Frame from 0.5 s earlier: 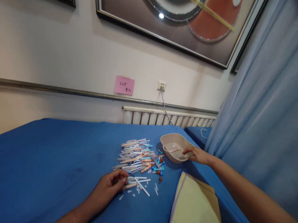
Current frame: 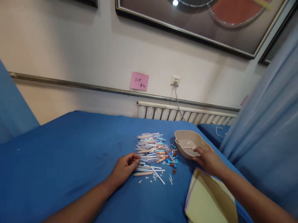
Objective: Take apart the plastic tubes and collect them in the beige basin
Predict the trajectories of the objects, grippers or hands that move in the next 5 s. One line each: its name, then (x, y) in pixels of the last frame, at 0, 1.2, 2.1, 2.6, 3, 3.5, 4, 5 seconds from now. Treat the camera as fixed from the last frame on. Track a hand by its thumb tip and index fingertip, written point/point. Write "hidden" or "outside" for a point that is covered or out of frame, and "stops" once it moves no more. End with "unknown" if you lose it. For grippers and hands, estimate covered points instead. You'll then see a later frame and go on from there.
peach pen grip tube: (143, 174) (143, 174) (143, 174) (150, 168) (146, 172) (147, 173) (145, 165) (147, 162)
left hand: (140, 160)/(141, 160) (142, 161)/(142, 161) (141, 171)/(142, 176) (143, 169)/(144, 171) (145, 173)/(148, 172) (148, 173)/(148, 173) (145, 164)/(143, 165) (144, 162)/(145, 162)
right hand: (195, 157)/(193, 154) (160, 174)/(156, 172) (161, 167)/(158, 165) (154, 174)/(151, 173) (152, 179)/(147, 176) (154, 177)/(151, 175) (152, 201)/(153, 199) (161, 161)/(160, 163)

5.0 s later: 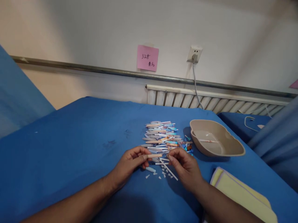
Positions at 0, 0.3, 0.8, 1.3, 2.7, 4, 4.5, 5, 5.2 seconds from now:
peach pen grip tube: (153, 156) (155, 159) (157, 164) (152, 159) (154, 161) (155, 168) (155, 168) (152, 155) (151, 155)
thin white pen refill: (170, 172) (170, 172) (170, 172) (164, 164) (181, 151) (165, 162) (166, 161) (159, 144) (158, 144)
left hand: (150, 156)/(151, 156) (152, 159)/(152, 159) (157, 167)/(156, 165) (154, 163)/(155, 161) (156, 167)/(156, 165) (157, 174)/(159, 173) (156, 172)/(159, 172) (152, 157)/(155, 162) (152, 157)/(154, 160)
right hand: (171, 158)/(169, 159) (170, 159)/(168, 163) (167, 161)/(169, 165) (167, 167)/(167, 166) (182, 149)/(175, 152) (168, 158)/(170, 164) (180, 149)/(175, 149) (190, 137)/(187, 140) (184, 142)/(183, 147)

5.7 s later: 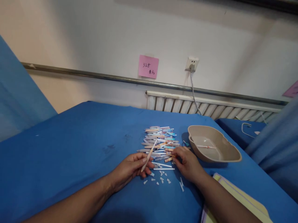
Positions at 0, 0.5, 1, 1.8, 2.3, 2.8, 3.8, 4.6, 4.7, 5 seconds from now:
peach pen grip tube: (147, 161) (147, 161) (149, 158) (146, 165) (146, 166) (147, 164) (152, 165) (151, 175) (153, 176) (149, 161)
thin white pen refill: (154, 145) (155, 146) (160, 152) hidden hidden hidden hidden hidden hidden hidden
orange patterned pen barrel: (169, 159) (167, 160) (170, 153) (165, 163) (165, 165) (165, 165) (166, 166) (166, 171) (167, 171) (156, 151)
left hand: (151, 158)/(152, 161) (151, 159)/(152, 164) (150, 161)/(151, 161) (151, 166)/(152, 168) (153, 169)/(153, 168) (153, 167)/(151, 158) (154, 163)/(150, 171) (156, 176)/(158, 178) (157, 177)/(156, 179) (152, 162)/(152, 164)
right hand: (175, 158)/(171, 158) (173, 161)/(170, 161) (171, 157)/(166, 151) (168, 164)/(165, 166) (166, 168)/(164, 170) (165, 167)/(164, 171) (162, 169)/(160, 168) (161, 177)/(159, 174) (160, 177)/(159, 174) (173, 160)/(172, 158)

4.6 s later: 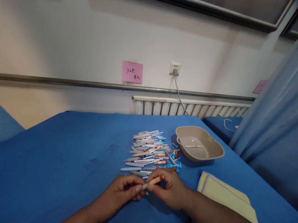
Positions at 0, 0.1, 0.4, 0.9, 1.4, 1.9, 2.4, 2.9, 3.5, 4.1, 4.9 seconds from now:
peach pen grip tube: (139, 189) (140, 189) (136, 173) (133, 173) (134, 173) (135, 174) (135, 173) (136, 172) (139, 182) (140, 185) (142, 184)
orange patterned pen barrel: (155, 181) (155, 181) (144, 161) (140, 158) (142, 160) (144, 161) (144, 161) (144, 161) (149, 171) (152, 175) (154, 177)
short white plastic rod: (173, 186) (173, 186) (173, 186) (173, 186) (173, 186) (173, 186) (176, 186) (170, 179) (163, 169) (162, 169) hidden
left hand: (144, 189)/(147, 191) (145, 190)/(145, 192) (140, 174)/(140, 176) (138, 171)/(139, 169) (139, 172)/(138, 171) (139, 174)/(139, 172) (140, 173)/(138, 172) (141, 174)/(139, 173) (143, 184)/(144, 182) (145, 187)/(148, 186) (145, 187)/(149, 189)
right hand: (148, 190)/(146, 187) (148, 190)/(147, 187) (160, 169)/(160, 167) (183, 178)/(181, 178) (179, 183)/(177, 183) (177, 180)/(177, 180) (175, 182)/(175, 180) (177, 184)/(176, 184) (164, 166)/(166, 166) (164, 168)/(165, 170) (162, 172)/(164, 177)

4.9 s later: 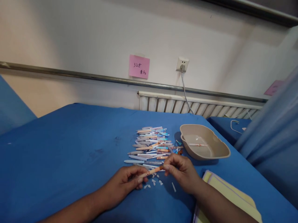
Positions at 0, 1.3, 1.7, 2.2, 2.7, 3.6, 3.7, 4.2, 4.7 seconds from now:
peach pen grip tube: (144, 175) (141, 168) (141, 168) (141, 171) (142, 172) (142, 173) (143, 173) (142, 173) (150, 164)
orange patterned pen barrel: (156, 170) (151, 160) (152, 160) (153, 163) (153, 165) (155, 167) (155, 167) (154, 167) (159, 151)
brown pen cap: hidden hidden hidden (167, 157) (166, 158) (164, 163) (164, 163) (165, 162) (165, 142)
left hand: (147, 179)/(151, 181) (146, 171)/(146, 168) (145, 171)/(146, 169) (145, 174)/(147, 171) (145, 175)/(149, 172) (146, 176)/(149, 177) (145, 176)/(149, 177) (146, 176)/(150, 175) (156, 168)/(158, 167)
right hand: (164, 166)/(166, 170) (172, 170)/(168, 172) (171, 169)/(170, 169) (170, 154)/(166, 155) (170, 156)/(167, 158) (166, 163)/(165, 163) (165, 163)/(165, 163) (170, 157)/(160, 156) (168, 149)/(161, 154)

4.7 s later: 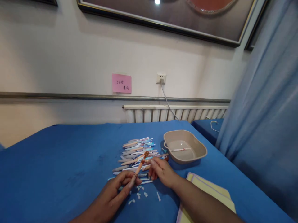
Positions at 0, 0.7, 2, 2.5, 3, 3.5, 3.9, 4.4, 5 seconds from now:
peach pen grip tube: (133, 180) (181, 141) (184, 146) (179, 155) stops
orange patterned pen barrel: (141, 165) (190, 136) (190, 145) (188, 153) stops
brown pen cap: (146, 154) (196, 131) (194, 144) (194, 151) stops
light blue pen grip tube: hidden hidden hidden (124, 195) (124, 195) (124, 195) (120, 206) (121, 185) (119, 185)
left hand: (137, 182)/(140, 181) (185, 141)/(184, 143) (182, 149)/(181, 146) (145, 157)/(145, 157) (121, 177)/(125, 177) (123, 189)/(127, 189) (122, 208)/(124, 205) (119, 187)/(122, 186) (120, 192)/(123, 192)
right hand: (151, 160)/(147, 166) (149, 166)/(145, 170) (149, 174)/(140, 165) (154, 160)/(152, 165) (149, 187)/(146, 188) (153, 189)/(150, 191) (150, 183)/(150, 188) (152, 173)/(155, 179) (151, 175)/(155, 181)

